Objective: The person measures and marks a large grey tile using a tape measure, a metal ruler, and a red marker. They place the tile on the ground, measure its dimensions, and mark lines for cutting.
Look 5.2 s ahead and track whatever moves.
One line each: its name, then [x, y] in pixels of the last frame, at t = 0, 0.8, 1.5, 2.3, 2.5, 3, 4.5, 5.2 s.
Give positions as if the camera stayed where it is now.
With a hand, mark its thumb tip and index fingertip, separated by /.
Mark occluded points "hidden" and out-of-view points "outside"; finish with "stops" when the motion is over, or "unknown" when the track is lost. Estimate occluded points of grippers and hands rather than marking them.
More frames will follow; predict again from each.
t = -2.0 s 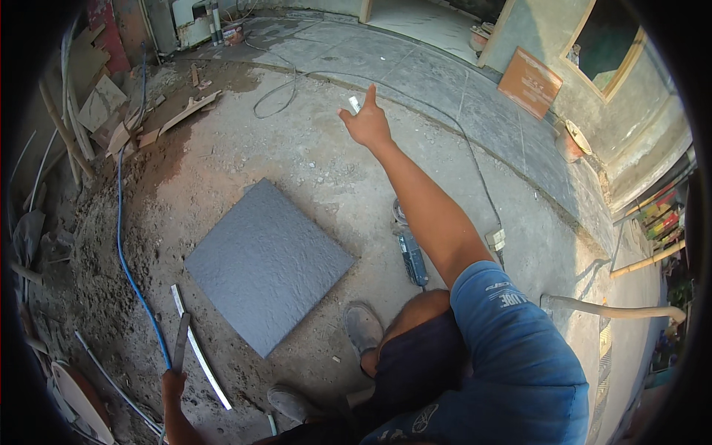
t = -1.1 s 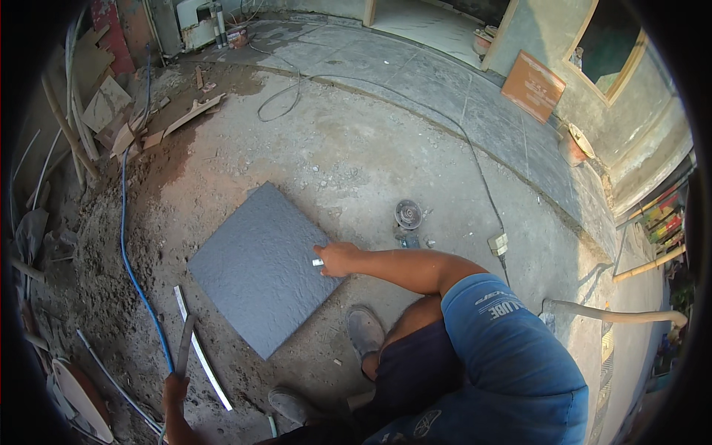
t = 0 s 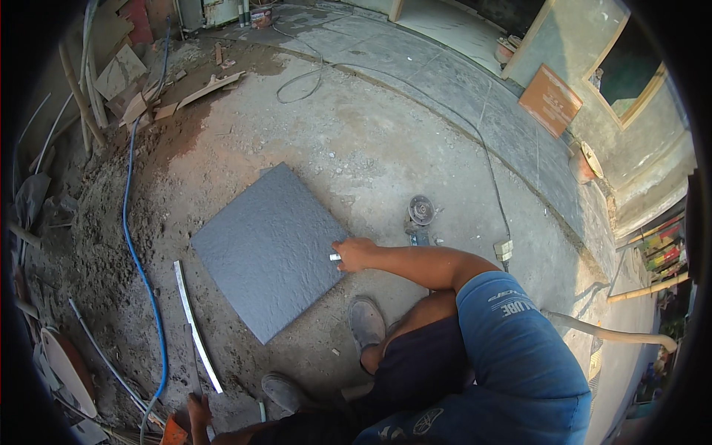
dark grey flat ruler strip: [192, 373] [205, 407] [200, 403] [194, 399] [214, 413] stops
left hand: [204, 397]/[195, 397] [218, 415]/[206, 416] [216, 417]/[205, 418] [213, 415]/[203, 416] [209, 414]/[199, 415] [203, 345]/[192, 315] [234, 300]/[202, 264] [223, 301]/[197, 273]

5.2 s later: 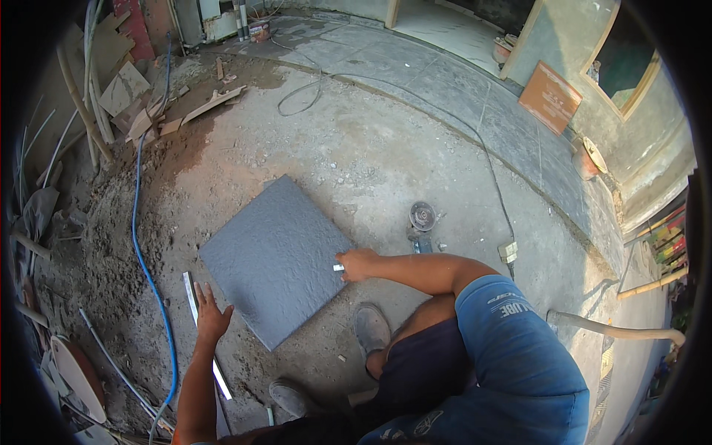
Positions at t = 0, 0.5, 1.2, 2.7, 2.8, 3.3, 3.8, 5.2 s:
white marker with red cap: [339, 267] [340, 268] [341, 267] [340, 269] [339, 269] [340, 269] [341, 269] [354, 247]
left hand: [230, 310]/[204, 283] [228, 311]/[200, 282] [229, 316]/[206, 287] [254, 339]/[247, 310] [254, 339]/[247, 311] [252, 340]/[241, 309] [254, 339]/[241, 308] [250, 396]/[241, 389]

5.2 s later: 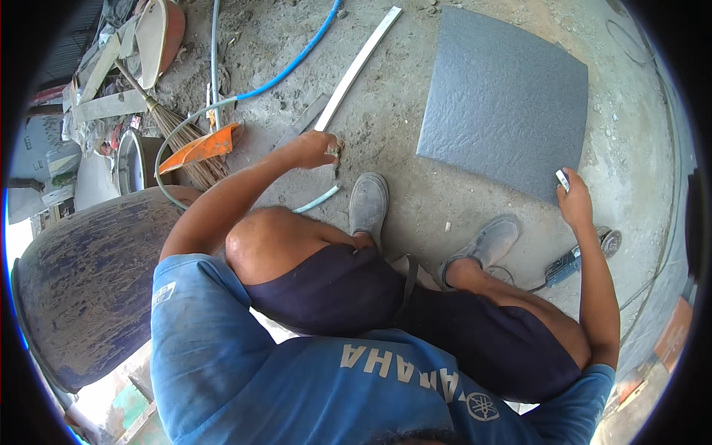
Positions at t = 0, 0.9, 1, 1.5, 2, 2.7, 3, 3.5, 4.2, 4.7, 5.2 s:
white marker with red cap: [564, 182] [550, 176] [548, 177] [539, 165] [594, 137] [567, 136] [603, 152] [598, 137] [613, 145] [646, 139] [561, 152]
black tape measure with yellow blade: hidden [324, 236] [324, 236] [311, 172] [483, 136] [516, 123] [532, 200] [533, 98] [540, 125] [517, 110] [525, 118]
left hand: [334, 163]/[331, 148] [328, 249]/[308, 236] [336, 255]/[314, 228] [310, 173]/[307, 157] [521, 139]/[513, 138] [532, 163]/[518, 146] [556, 164]/[533, 190] [548, 141]/[526, 122] [557, 100]/[524, 127] [533, 60]/[507, 103] [528, 171]/[517, 151]
right hand: [560, 186]/[565, 170] [547, 178]/[545, 164] [546, 181]/[544, 165] [528, 167]/[523, 155] [607, 115]/[587, 99] [606, 106]/[579, 135] [639, 122]/[607, 158] [654, 131]/[606, 135] [642, 145]/[606, 134] [630, 146]/[627, 131] [549, 163]/[549, 148]

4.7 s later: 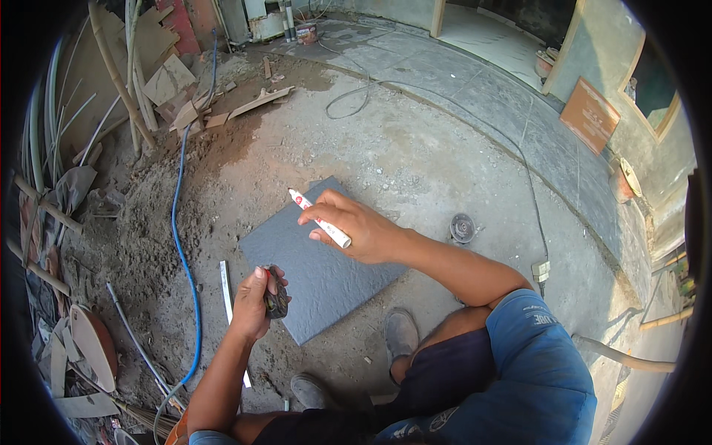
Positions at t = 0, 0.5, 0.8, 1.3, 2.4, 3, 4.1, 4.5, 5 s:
white marker with red cap: [320, 219] [311, 282] [315, 276] [313, 274] [309, 284] [309, 291] [309, 291] [302, 294] [301, 295]
black tape measure with yellow blade: [275, 294] [285, 289] [286, 288] [279, 284] [271, 286] [275, 288] [278, 292] [279, 304] [280, 307]
left hand: [257, 266]/[273, 293] [314, 306]/[306, 302] [314, 311]/[308, 299] [308, 302]/[299, 298] [297, 296]/[291, 290] [300, 302]/[293, 295] [300, 297]/[297, 301] [296, 297]/[290, 310] [294, 295]/[292, 313]
right hand: [311, 243]/[311, 234] [305, 298]/[309, 286] [307, 301]/[311, 293] [303, 299]/[299, 287] [307, 297]/[304, 282] [308, 302]/[308, 286] [305, 301]/[311, 284] [303, 302]/[309, 286] [302, 304]/[305, 288]

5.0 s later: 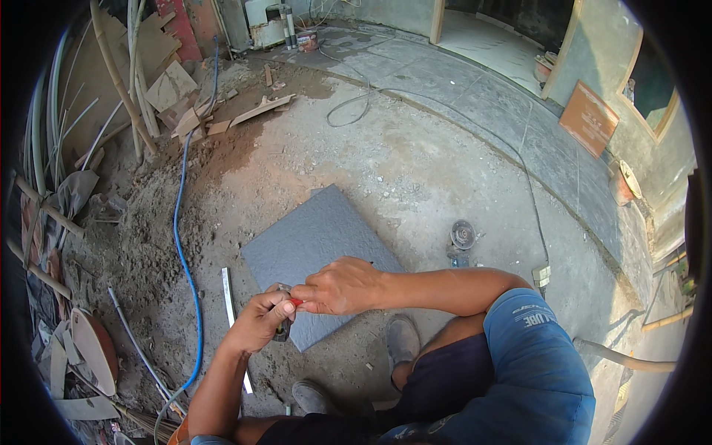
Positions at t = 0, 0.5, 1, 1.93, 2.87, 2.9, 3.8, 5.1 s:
white marker with red cap: [303, 301] [298, 317] [295, 322] [294, 315] [301, 285] [301, 285] [305, 295] [293, 323]
black tape measure with yellow blade: [281, 314] [281, 300] [285, 301] [278, 295] [272, 301] [272, 302] [272, 293] [275, 302]
left hand: [295, 302]/[293, 319] [252, 273]/[280, 288] [259, 274]/[285, 288] [244, 265]/[274, 278] [288, 288]/[287, 294] [288, 289]/[286, 296] [298, 304]/[290, 298] [260, 273]/[270, 291]
right hand: [303, 311]/[306, 295] [300, 324]/[310, 310] [299, 330]/[310, 318] [293, 324]/[287, 310] [301, 297]/[281, 274] [303, 297]/[284, 273] [311, 305]/[316, 292] [302, 328]/[308, 316]

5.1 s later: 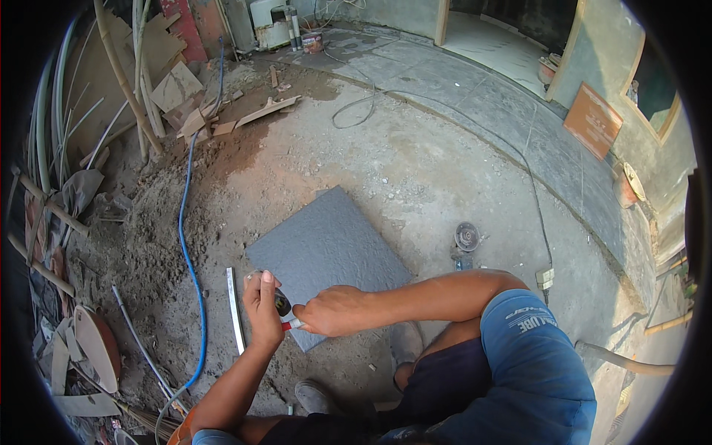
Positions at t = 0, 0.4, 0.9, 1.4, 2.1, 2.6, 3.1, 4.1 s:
white marker with red cap: [297, 324] [298, 325] [294, 324] [312, 270] [328, 260] [335, 270] [386, 208] [407, 228]
black tape measure with yellow blade: [279, 303] [283, 302] [278, 301] [264, 295] [276, 297] [301, 302] [246, 296] [239, 297]
left hand: [265, 273]/[275, 291] [275, 278]/[277, 293] [271, 273]/[272, 288] [271, 282]/[257, 259] [293, 300]/[287, 283] [318, 304]/[307, 295] [262, 282]/[258, 289] [252, 282]/[250, 290]
right hand: [306, 328]/[312, 316] [307, 332]/[313, 320] [300, 329]/[307, 317] [299, 284]/[302, 272] [307, 272]/[298, 256] [316, 284]/[325, 278] [365, 202]/[369, 202] [395, 221]/[394, 213]

